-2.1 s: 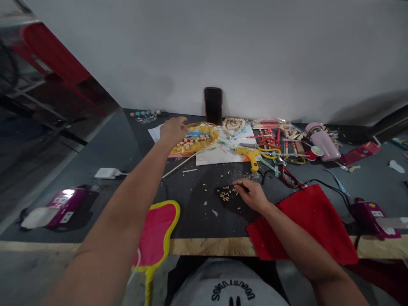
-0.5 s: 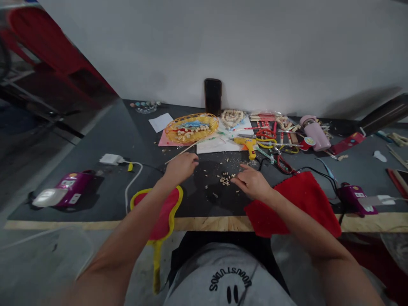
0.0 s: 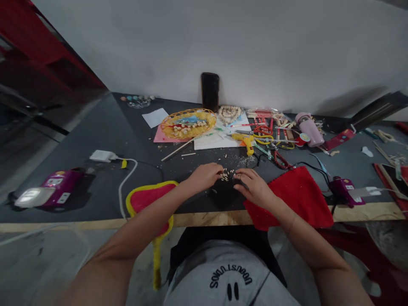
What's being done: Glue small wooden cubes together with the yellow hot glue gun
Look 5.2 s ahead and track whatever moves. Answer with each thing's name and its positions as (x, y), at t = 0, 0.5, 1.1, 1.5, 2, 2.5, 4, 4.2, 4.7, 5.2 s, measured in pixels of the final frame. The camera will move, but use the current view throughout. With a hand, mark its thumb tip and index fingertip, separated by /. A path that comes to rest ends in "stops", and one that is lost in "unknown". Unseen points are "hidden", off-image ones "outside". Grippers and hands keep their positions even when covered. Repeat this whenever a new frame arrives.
left hand: (218, 175)/(222, 175) (218, 177)/(221, 171) (221, 175)/(221, 176) (226, 161)/(226, 161) (226, 158)/(224, 159) (223, 155)/(221, 156) stops
right hand: (236, 185)/(233, 180) (249, 179)/(259, 187) (243, 187)/(237, 178) (245, 171)/(249, 176) (228, 167)/(226, 158) (236, 159)/(243, 167) (263, 142)/(261, 143) (256, 146)/(258, 140) (245, 148)/(251, 141) (251, 156)/(255, 147)

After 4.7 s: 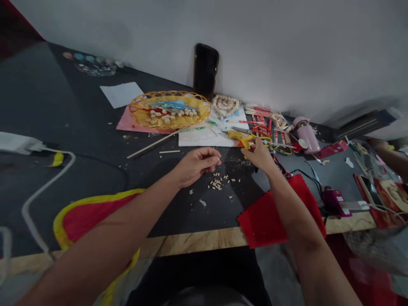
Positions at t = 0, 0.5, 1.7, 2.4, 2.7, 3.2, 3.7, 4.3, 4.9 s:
yellow hot glue gun: (243, 139) (258, 147) (250, 160) (250, 160) (249, 160) (251, 158) (250, 149) (248, 140) (248, 140)
small wooden cube: (221, 159) (221, 158) (219, 155) (219, 155) (219, 155) (215, 151) (215, 153) (220, 157) (224, 163)
left hand: (221, 159)/(219, 158) (220, 160)/(220, 157) (219, 157)/(216, 154) (220, 157)/(216, 155) (219, 157)/(216, 154) (217, 155)/(215, 153) (217, 155)/(215, 152) (221, 159)/(219, 156) (227, 166)/(224, 162)
right hand: (243, 150)/(249, 142) (255, 162)/(259, 152) (253, 170)/(245, 176) (252, 171)/(246, 180) (252, 171)/(245, 178) (257, 164)/(248, 167) unknown

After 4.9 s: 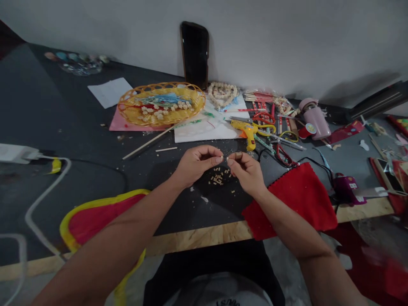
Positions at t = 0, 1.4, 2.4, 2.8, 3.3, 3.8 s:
yellow hot glue gun: (246, 129) (246, 129) (246, 129) (246, 129) (250, 129) (257, 146)
small wooden cube: (222, 157) (224, 161) (220, 154) (218, 152) (217, 152) (214, 148)
small wooden cube: (228, 158) (226, 161) (221, 155) (219, 152) (218, 152) (215, 149)
left hand: (225, 160)/(222, 157) (225, 164)/(223, 161) (221, 156)/(220, 152) (219, 153)/(218, 150) (219, 153)/(217, 149) (216, 150)/(213, 144)
right hand: (228, 160)/(227, 161) (226, 163)/(226, 164) (240, 158)/(237, 155) (254, 143)/(254, 139) (251, 134)/(256, 132) (256, 159)/(251, 152)

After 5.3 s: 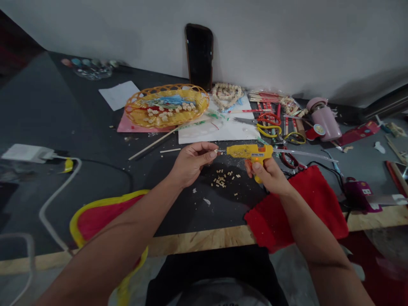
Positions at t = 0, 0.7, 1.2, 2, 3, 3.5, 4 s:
yellow hot glue gun: (252, 154) (255, 151) (254, 130) stops
small wooden cube: (216, 150) (213, 147) (215, 150) (222, 156) (225, 160) (227, 166) (228, 167)
small wooden cube: (217, 150) (215, 148) (217, 151) (223, 157) (226, 161) (228, 166) (229, 167)
small wooden cube: hidden hidden hidden (236, 176) (232, 166) stops
left hand: (219, 154)/(216, 149) (216, 150)/(213, 145) (217, 152)/(215, 147) (224, 160)/(221, 154) (226, 164)/(224, 158) (230, 169)/(228, 164) (230, 168)/(229, 165)
right hand: (255, 163)/(250, 172) (258, 157)/(251, 162) (259, 129)/(261, 134) (240, 177)/(237, 177) (235, 167)/(234, 168) (231, 167)/(231, 170) (230, 168)/(227, 165)

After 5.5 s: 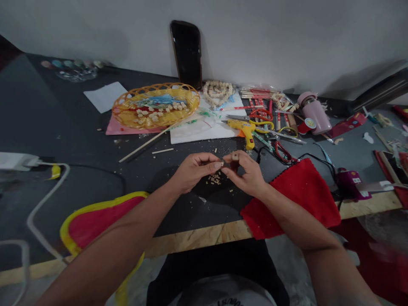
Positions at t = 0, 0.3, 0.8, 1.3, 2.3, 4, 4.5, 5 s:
yellow hot glue gun: (244, 128) (244, 128) (244, 128) (244, 128) (244, 128) (254, 127) (249, 140) (242, 156)
small wooden cube: (222, 163) (222, 165) (221, 166) (221, 164) (221, 163) (206, 146) stops
small wooden cube: (222, 163) (222, 165) (222, 166) (222, 164) (221, 163) (208, 146) stops
small wooden cube: (224, 164) (223, 166) (223, 167) (222, 165) (222, 164) (208, 147) stops
left hand: (223, 165)/(223, 167) (223, 168)/(222, 167) (223, 167)/(220, 171) (224, 167)/(222, 169) (223, 166)/(223, 167) (206, 148)/(207, 146) (205, 145)/(206, 146) (207, 147)/(208, 149)
right hand: (224, 170)/(225, 165) (224, 169)/(223, 167) (224, 170)/(223, 167) (226, 170)/(223, 167) (226, 169)/(223, 167) (253, 140)/(255, 136) unknown

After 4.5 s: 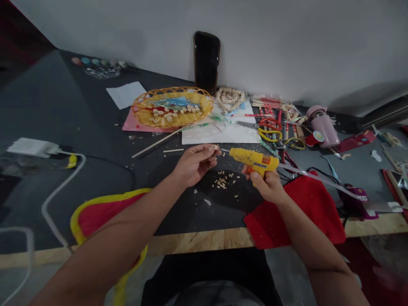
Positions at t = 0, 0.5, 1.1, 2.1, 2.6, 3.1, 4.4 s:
yellow hot glue gun: (259, 147) (252, 163) (252, 164) (253, 163) (258, 151) (249, 134) (249, 136)
small wooden cube: (215, 148) (216, 151) (216, 150) (216, 151) (219, 152) (217, 150) (228, 163)
small wooden cube: (217, 148) (217, 151) (217, 150) (217, 151) (220, 152) (218, 150) (228, 163)
small wooden cube: (217, 150) (218, 151) (218, 152) (218, 152) (221, 154) (219, 152) (228, 165)
left hand: (217, 149)/(217, 150) (218, 151)/(218, 153) (218, 151)/(218, 153) (219, 151)/(217, 154) (221, 153)/(220, 154) (218, 150)/(218, 152) (229, 163)/(227, 166)

